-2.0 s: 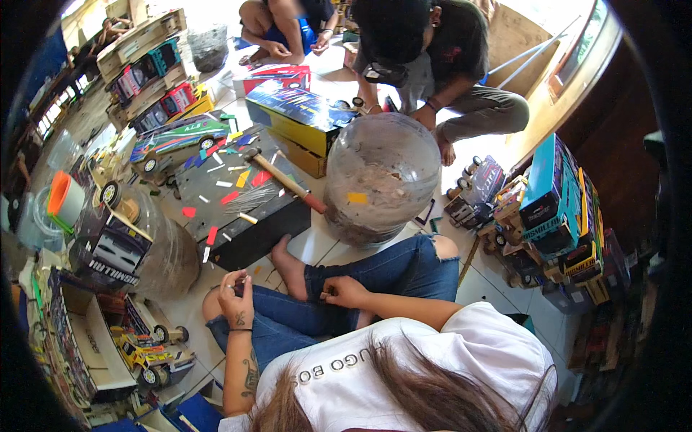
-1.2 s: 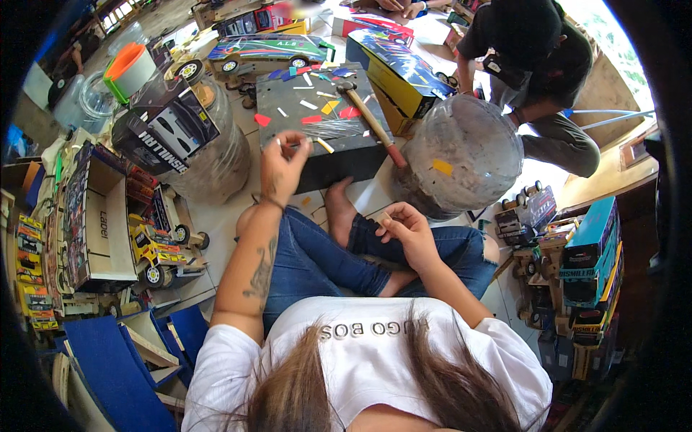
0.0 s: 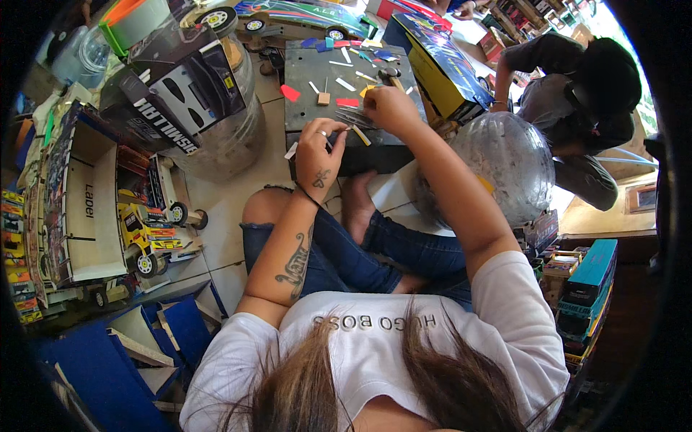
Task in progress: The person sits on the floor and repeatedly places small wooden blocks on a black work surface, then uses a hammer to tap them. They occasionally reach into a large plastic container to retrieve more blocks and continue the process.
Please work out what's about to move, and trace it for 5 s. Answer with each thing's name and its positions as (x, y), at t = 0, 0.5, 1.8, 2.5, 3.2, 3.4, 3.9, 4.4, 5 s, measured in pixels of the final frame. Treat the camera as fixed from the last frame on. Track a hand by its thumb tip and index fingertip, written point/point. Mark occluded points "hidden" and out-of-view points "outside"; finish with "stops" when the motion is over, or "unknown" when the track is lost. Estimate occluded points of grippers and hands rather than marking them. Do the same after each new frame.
right hand: (367, 112)/(370, 107) (366, 108)/(371, 103) (355, 125)/(355, 119) stops

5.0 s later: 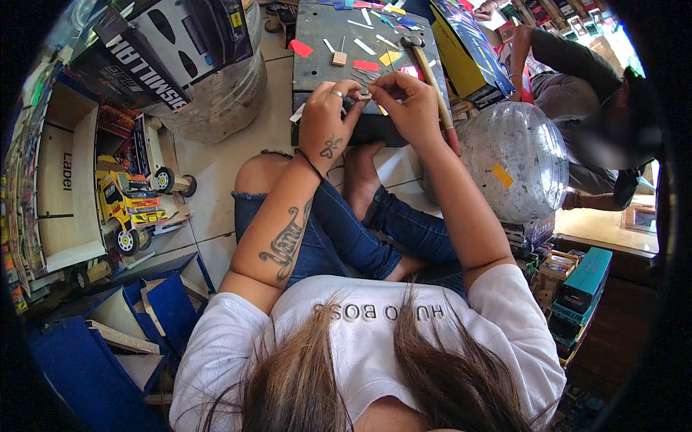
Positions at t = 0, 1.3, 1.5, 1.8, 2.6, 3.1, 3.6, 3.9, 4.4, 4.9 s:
wooden-handled hammer: (432, 84) (432, 84) (432, 84) (432, 84) (445, 126) (438, 123) (444, 120) (440, 98) stops
small wooden block: (364, 96) (365, 96) (364, 97) hidden hidden hidden hidden hidden hidden (426, 141)
thin metal nail: (365, 91) (366, 91) (366, 90) hidden hidden hidden hidden hidden hidden (417, 149)
left hand: (362, 102)/(360, 87) (362, 102)/(359, 87) (362, 103)/(361, 90) (370, 93)/(364, 90) (366, 93)/(360, 93) (365, 92)/(358, 93) (365, 90)/(361, 89) (369, 88)/(361, 88) (394, 145)/(391, 137) (415, 160)/(409, 167)
right hand: (370, 90)/(374, 88) (371, 92)/(373, 86) (369, 93)/(371, 86) (391, 90)/(400, 70) (460, 194)/(469, 159) (453, 191)/(458, 157) (462, 187)/(468, 156) (451, 151)/(456, 128) (400, 129)/(402, 124) (436, 140)/(424, 141)

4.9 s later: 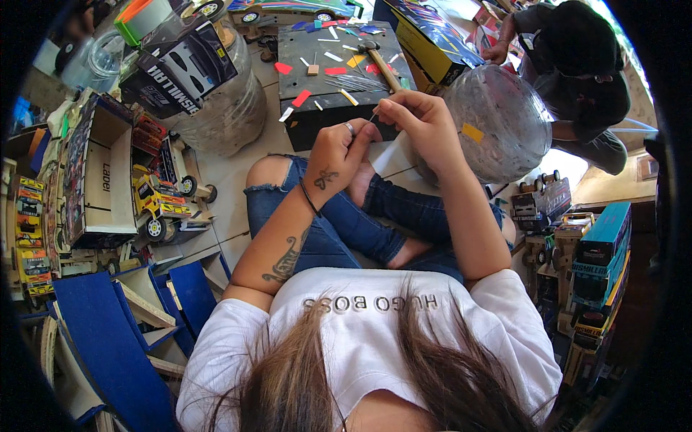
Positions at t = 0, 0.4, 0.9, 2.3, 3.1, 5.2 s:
wooden-handled hammer: (387, 73) (387, 73) (394, 77) (404, 77) (396, 81) (383, 85)
left hand: (372, 127)/(374, 138) (373, 126)/(377, 134) (344, 87)/(339, 86) (342, 85)/(339, 87) (379, 132)/(378, 151) (349, 86)/(342, 89)
right hand: (380, 105)/(376, 111) (377, 104)/(375, 107) (404, 110)/(410, 89) (418, 112)/(413, 84) (386, 118)/(382, 118) (418, 130)/(407, 92)

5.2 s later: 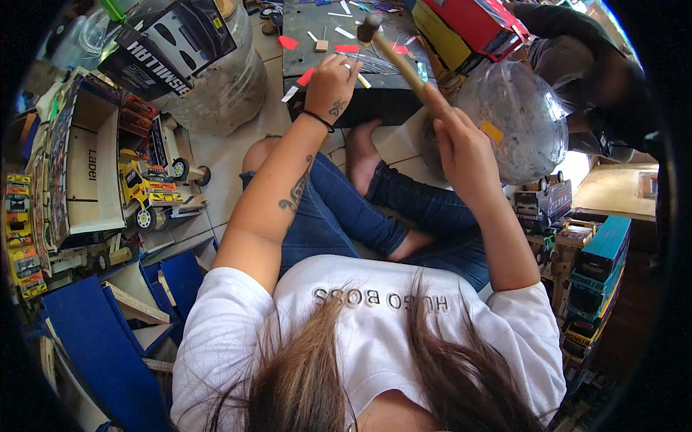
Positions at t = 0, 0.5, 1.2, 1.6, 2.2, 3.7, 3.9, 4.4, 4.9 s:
wooden-handled hammer: (405, 71) (414, 63) (414, 63) (414, 63) (414, 63) (392, 74) (395, 71) (422, 83) (397, 109)
left hand: (361, 67)/(352, 69) (359, 63)/(350, 68) (391, 119)/(383, 122) (394, 122)/(393, 134) (389, 117)/(391, 119) (355, 65)/(347, 69) (354, 66)/(347, 70) (348, 76)/(340, 74) (344, 85)/(342, 80)
right hand: (438, 124)/(432, 82) (435, 109)/(433, 71) (389, 102)/(387, 98) (405, 105)/(398, 106) (403, 91)/(399, 93) (426, 124)/(419, 82) (427, 120)/(420, 78) (438, 134)/(441, 99) (418, 157)/(416, 124)

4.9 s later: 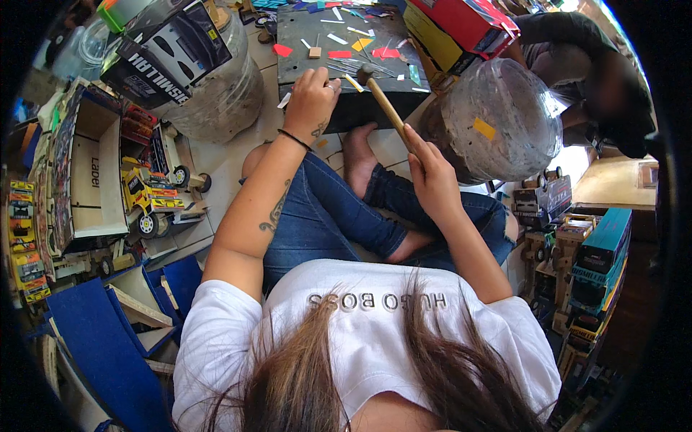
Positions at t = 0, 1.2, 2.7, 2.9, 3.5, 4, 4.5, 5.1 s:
wooden-handled hammer: (389, 111) (414, 100) (389, 76) (407, 63) (394, 59) (394, 59) (399, 66) (405, 79)
left hand: (338, 90)/(336, 85) (346, 75)/(343, 73) (351, 72)/(343, 75) (351, 70)/(343, 75) (370, 110)/(365, 109) (367, 108)/(366, 122) (349, 79)/(347, 77) (346, 71)/(340, 74)
right hand: (413, 157)/(409, 125) (427, 149)/(431, 119) (424, 125)/(415, 86) (425, 106)/(423, 75) (369, 93)/(368, 89) (372, 86)/(367, 96) (396, 77)/(411, 64) (426, 124)/(426, 87)

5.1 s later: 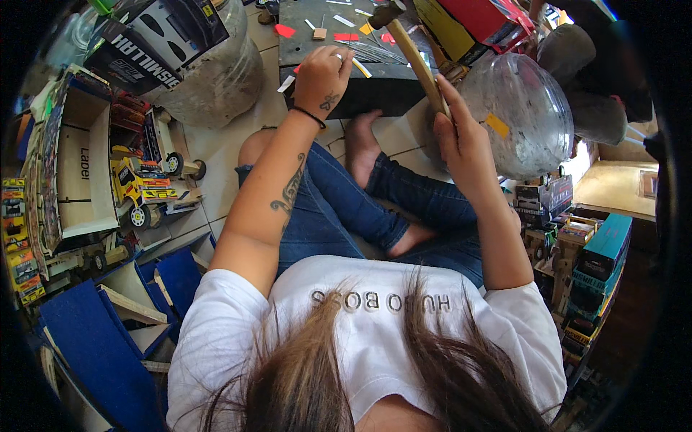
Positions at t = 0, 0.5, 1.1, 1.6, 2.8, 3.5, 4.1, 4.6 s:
wooden-handled hammer: (419, 67) (403, 57) (442, 82) (406, 91) (441, 96) (404, 56) (408, 53) (410, 54)
left hand: (353, 55)/(347, 57) (354, 59)/(350, 60) (350, 68)/(346, 66) (336, 75)/(342, 67) (353, 57)/(349, 53) (357, 47)/(341, 57) stops
right hand: (439, 116)/(441, 77) (435, 116)/(427, 68) (451, 126)/(454, 91) (424, 140)/(424, 103) (446, 145)/(453, 112) (428, 109)/(423, 67) (430, 107)/(424, 66) (436, 104)/(431, 63)

